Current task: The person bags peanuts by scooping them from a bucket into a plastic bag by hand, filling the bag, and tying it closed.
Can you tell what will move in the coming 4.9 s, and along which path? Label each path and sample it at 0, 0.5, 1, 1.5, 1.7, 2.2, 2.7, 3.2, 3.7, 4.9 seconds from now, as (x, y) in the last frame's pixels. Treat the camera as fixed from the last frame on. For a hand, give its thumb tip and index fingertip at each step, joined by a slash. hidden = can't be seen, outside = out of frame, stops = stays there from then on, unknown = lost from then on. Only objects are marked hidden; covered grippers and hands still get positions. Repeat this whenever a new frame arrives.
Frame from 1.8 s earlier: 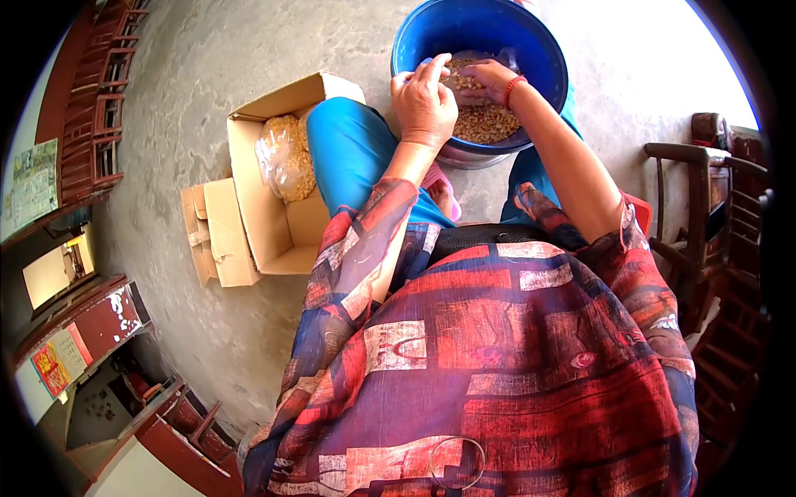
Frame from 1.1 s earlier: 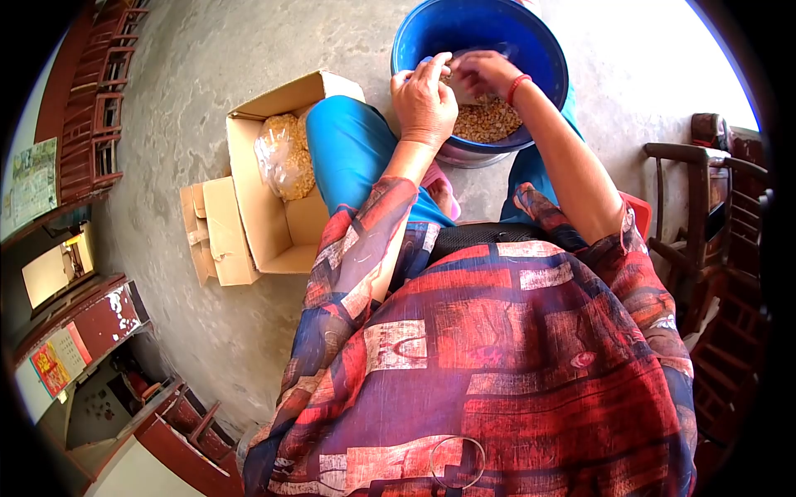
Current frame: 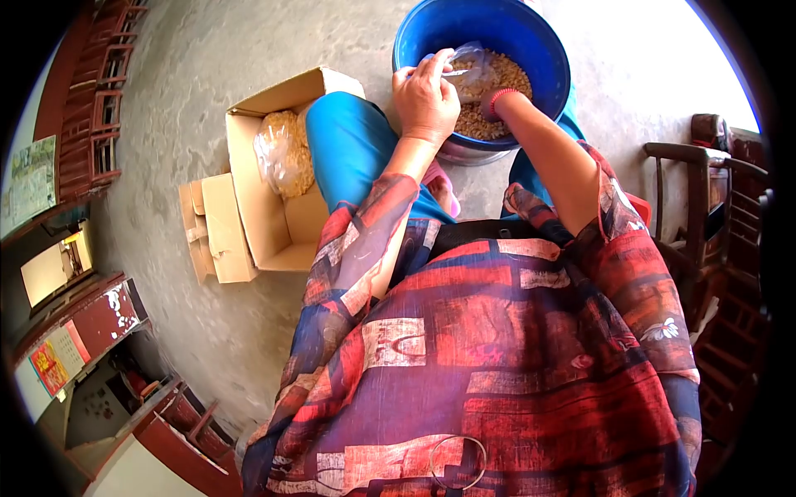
left hand: (441, 81)/(451, 54) (441, 80)/(451, 53) (440, 81)/(437, 37) (440, 81)/(440, 38) (440, 81)/(441, 37) (439, 82)/(438, 38) (439, 82)/(437, 37) (438, 80)/(436, 36) (436, 80)/(437, 36) (440, 80)/(443, 40)
right hand: (490, 116)/(491, 115) (467, 136)/(472, 128) (438, 85)/(442, 92) (448, 51)/(439, 55) (454, 50)/(450, 45) (492, 42)/(512, 12) (455, 78)/(468, 82) (508, 41)/(523, 22) (470, 84)/(461, 89) (469, 126)/(464, 109)

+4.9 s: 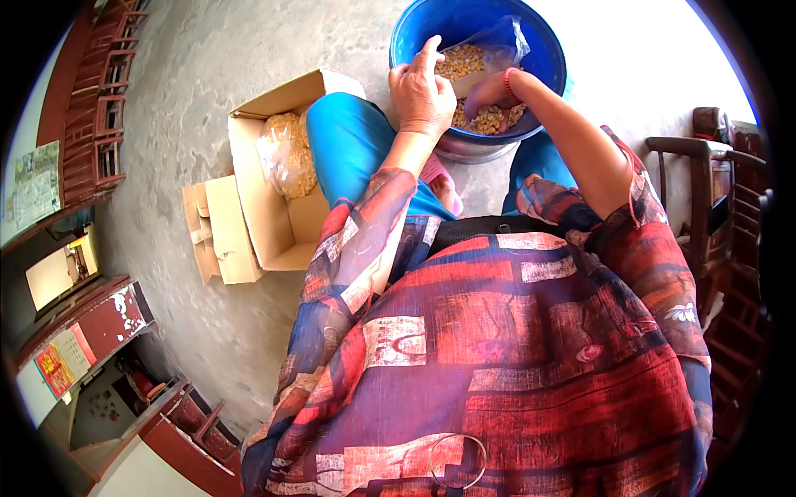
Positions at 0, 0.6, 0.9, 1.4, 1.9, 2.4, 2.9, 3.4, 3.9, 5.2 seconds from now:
left hand: (437, 78)/(438, 37) (436, 77)/(432, 33) (435, 77)/(433, 33) (435, 77)/(434, 35) (437, 77)/(436, 36) (437, 77)/(437, 36) (436, 76)/(436, 35) (436, 78)/(437, 36) (436, 78)/(436, 36) (448, 90)/(452, 89)
right hand: (468, 122)/(463, 106) (448, 44)/(438, 49) (478, 54)/(466, 44) (481, 64)/(475, 58) (487, 121)/(481, 124) (476, 131)/(477, 122) (454, 68)/(450, 71) (503, 52)/(498, 26) (513, 31)/(510, 23) (499, 106)/(496, 102)

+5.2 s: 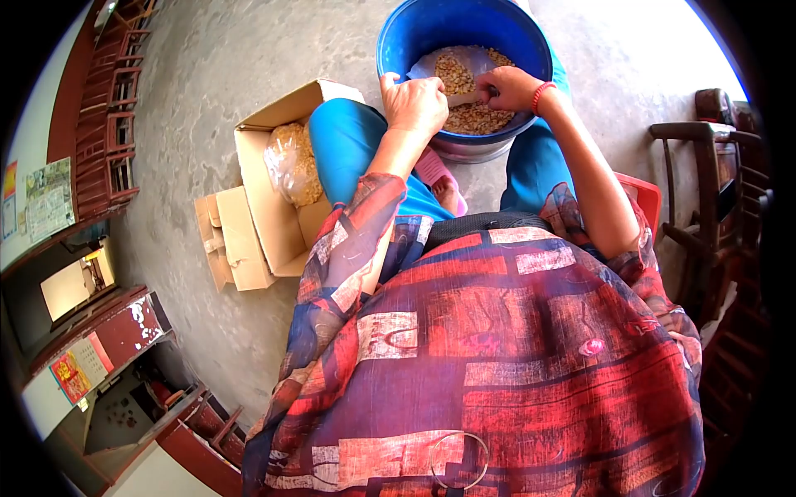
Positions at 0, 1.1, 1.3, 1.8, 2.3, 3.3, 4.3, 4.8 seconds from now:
clear plastic bag of peanuts: (455, 73) (450, 71) (462, 75) (476, 79) (492, 93) (451, 81) (463, 70) (448, 96)
left hand: (436, 91)/(441, 90) (468, 107)/(482, 50) (464, 104)/(464, 47) (490, 114)/(466, 54) (488, 114)/(482, 70) (447, 52)/(452, 58) (479, 113)/(470, 65) (464, 119)/(468, 96)
right hand: (489, 104)/(486, 100) (483, 83)/(459, 52) (486, 60)/(470, 48) (475, 91)/(467, 97) (450, 158)/(442, 140) (467, 119)/(464, 67) (473, 82)/(470, 72) (462, 93)/(452, 72)

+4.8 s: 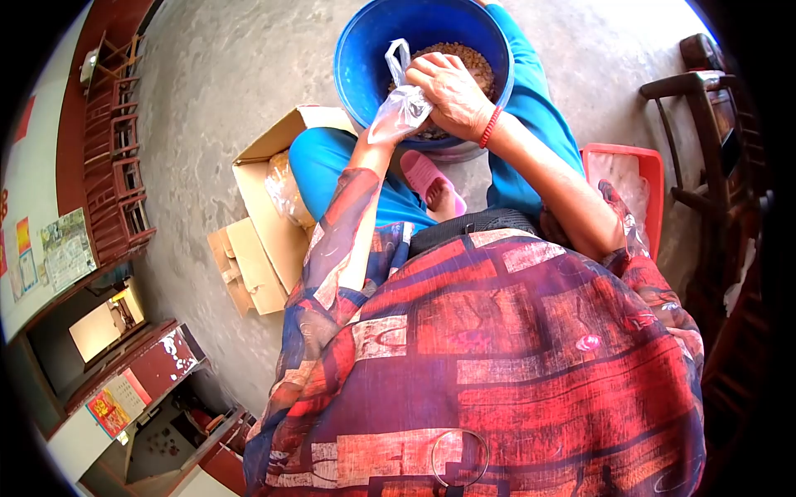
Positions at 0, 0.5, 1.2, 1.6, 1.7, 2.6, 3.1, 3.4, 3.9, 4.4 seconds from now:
clear plastic bag of peanuts: (410, 104) (403, 96) (407, 84) (398, 77) (405, 85) (429, 89) (421, 94) (421, 101) (425, 105) (433, 120)
left hand: (434, 123)/(435, 99) (397, 73)/(411, 67) (338, 62)/(363, 70) (286, 32)/(308, 65) (298, 25)/(327, 53) (427, 80)/(436, 80) (431, 91)/(434, 96) (434, 91)/(434, 93) (439, 104)/(445, 94) (437, 109)/(443, 97)
right hand: (420, 100)/(405, 82) (423, 90)/(401, 66) (434, 117)/(437, 116) (427, 49)/(413, 64) (432, 39)/(407, 59) (430, 92)/(423, 81) (428, 90)/(411, 71) (420, 93)/(417, 81) (418, 90)/(415, 85) (418, 91)/(408, 90)

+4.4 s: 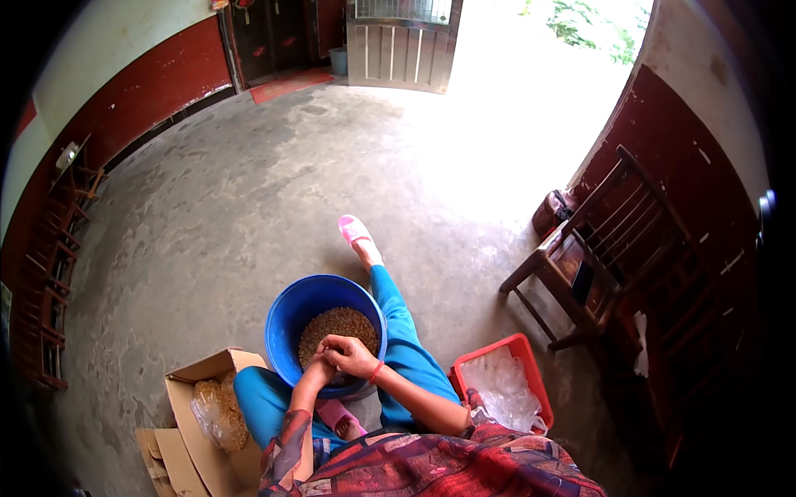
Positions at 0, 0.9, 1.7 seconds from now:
left hand: (337, 361)/(341, 351) (337, 354)/(341, 350) (344, 365)/(343, 369)

